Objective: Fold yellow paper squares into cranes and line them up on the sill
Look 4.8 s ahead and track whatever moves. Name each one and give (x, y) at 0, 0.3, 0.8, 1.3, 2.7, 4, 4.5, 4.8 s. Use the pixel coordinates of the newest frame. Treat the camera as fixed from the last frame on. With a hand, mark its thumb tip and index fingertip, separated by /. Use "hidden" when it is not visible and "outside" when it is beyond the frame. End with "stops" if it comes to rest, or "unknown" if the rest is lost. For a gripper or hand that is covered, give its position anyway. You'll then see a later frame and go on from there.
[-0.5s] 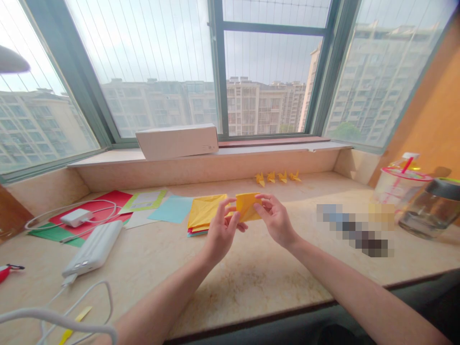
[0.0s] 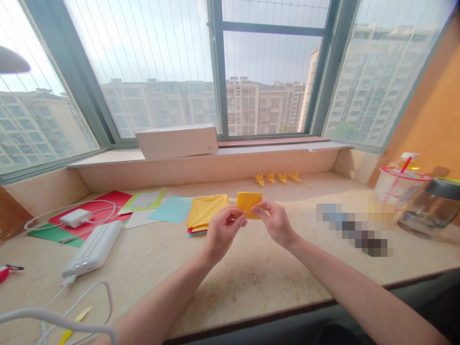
folded yellow origami paper: (249, 204) (250, 205) (250, 204) (249, 206) (252, 218) (250, 221) (247, 213) (247, 216)
left hand: (246, 217)/(244, 217) (245, 216)/(245, 219) (246, 214)/(239, 205) (242, 211)/(240, 211) (242, 214)/(244, 212) (248, 219)/(247, 230) (250, 218)/(248, 223) (253, 220)/(255, 227)
right hand: (253, 208)/(252, 211) (253, 208)/(253, 213) (254, 209)/(254, 212) (252, 209)/(258, 191) (259, 209)/(253, 214) (251, 210)/(249, 213) (250, 211)/(252, 206) (250, 212)/(254, 211)

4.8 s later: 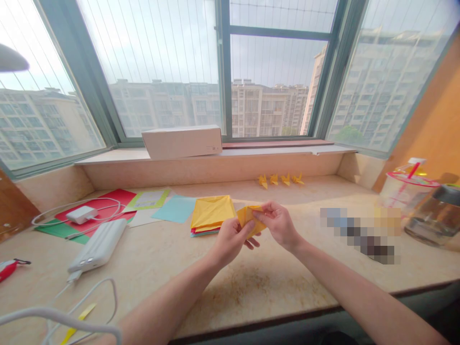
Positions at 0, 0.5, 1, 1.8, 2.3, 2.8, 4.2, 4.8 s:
folded yellow origami paper: (251, 218) (244, 223) (246, 218) (251, 219) (253, 217) (256, 215) (250, 204) (252, 205)
left hand: (257, 222)/(258, 229) (253, 217)/(256, 228) (255, 218)/(257, 223) (256, 221)/(252, 242) (255, 222)/(248, 243) (251, 216)/(249, 233) (244, 210)/(242, 211) (254, 220)/(252, 221)
right hand: (254, 214)/(258, 213) (256, 222)/(245, 216) (255, 216)/(250, 208) (257, 211)/(252, 211) (255, 214)/(250, 215) (258, 208)/(253, 211) (255, 219)/(252, 216) (259, 209)/(257, 209)

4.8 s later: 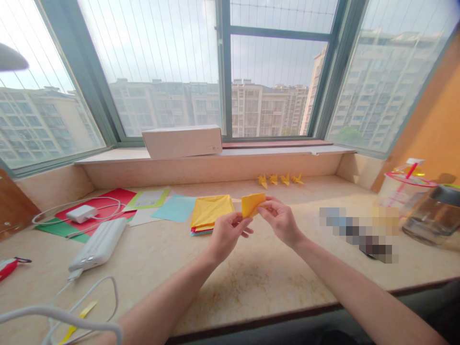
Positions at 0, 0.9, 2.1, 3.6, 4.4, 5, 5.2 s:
folded yellow origami paper: (252, 204) (249, 207) (257, 214) (258, 217) (257, 218) (255, 215) (257, 212)
left hand: (254, 219)/(252, 221) (253, 215)/(253, 223) (252, 218)/(255, 212) (252, 216)/(251, 231) (251, 218)/(250, 236) stops

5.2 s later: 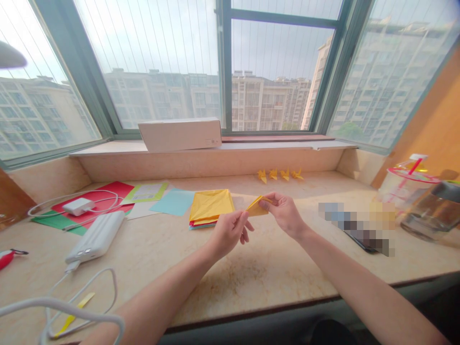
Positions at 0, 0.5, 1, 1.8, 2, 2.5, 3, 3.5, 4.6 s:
folded yellow origami paper: (256, 206) (254, 203) (239, 209) (240, 206) (240, 206) (242, 210) (245, 207) (246, 207) (240, 208)
left hand: (249, 212)/(252, 230) (247, 207)/(250, 221) (241, 203)/(242, 211) (239, 203)/(244, 199) (240, 202)/(244, 199) (246, 206)/(246, 204) (246, 206)/(247, 205) (248, 209)/(250, 203) (240, 205)/(238, 192)
right hand: (258, 203)/(259, 203) (261, 202)/(261, 200) (248, 231)/(241, 221) (253, 222)/(245, 216) (253, 223)/(245, 216) (251, 227)/(250, 212) (257, 214)/(250, 208) (258, 214)/(251, 210) (252, 223)/(245, 217)

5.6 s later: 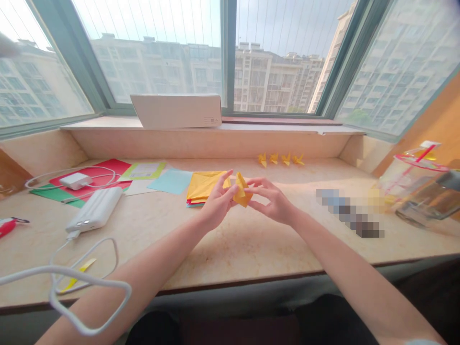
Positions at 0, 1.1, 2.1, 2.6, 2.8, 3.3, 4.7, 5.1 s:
left hand: (238, 184)/(235, 171) (249, 195)/(239, 175) (248, 190)/(247, 199) (242, 186)/(242, 187) (244, 189)/(242, 181) (247, 193)/(249, 191) (229, 179)/(226, 182) (234, 181)/(228, 175)
right hand: (249, 204)/(242, 193) (251, 190)/(249, 180) (247, 192)/(244, 196) (245, 197)/(244, 179) (245, 198)/(244, 181) (244, 201)/(242, 181) (246, 200)/(238, 191) (246, 196)/(241, 196)

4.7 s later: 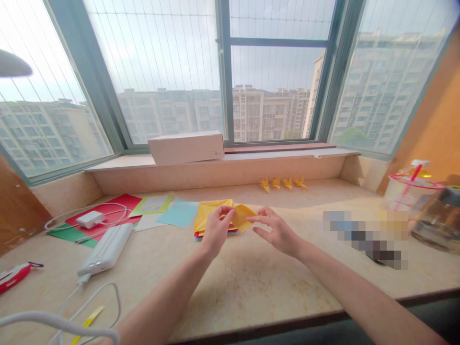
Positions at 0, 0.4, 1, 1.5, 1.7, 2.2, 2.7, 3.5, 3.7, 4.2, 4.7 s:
folded yellow origami paper: (243, 218) (244, 215) (241, 233) (246, 226) (249, 224) (251, 225) (249, 223) (253, 221) (253, 223) stops
left hand: (237, 209)/(234, 212) (242, 211)/(235, 204) (240, 222)/(242, 223) (242, 216)/(247, 214) (247, 222)/(249, 211) (251, 226)/(249, 213) (255, 227)/(249, 214) (260, 230)/(260, 224) (260, 230)/(261, 225) (254, 222)/(258, 225) (259, 230)/(258, 228)
right hand: (254, 230)/(246, 221) (254, 226)/(249, 226) (248, 240)/(240, 228) (253, 230)/(252, 232) (254, 225)/(256, 231) (260, 217)/(256, 218) (257, 220)/(255, 217) (261, 215)/(257, 214) (260, 216)/(257, 215) (259, 215)/(257, 214) (263, 209)/(256, 212)

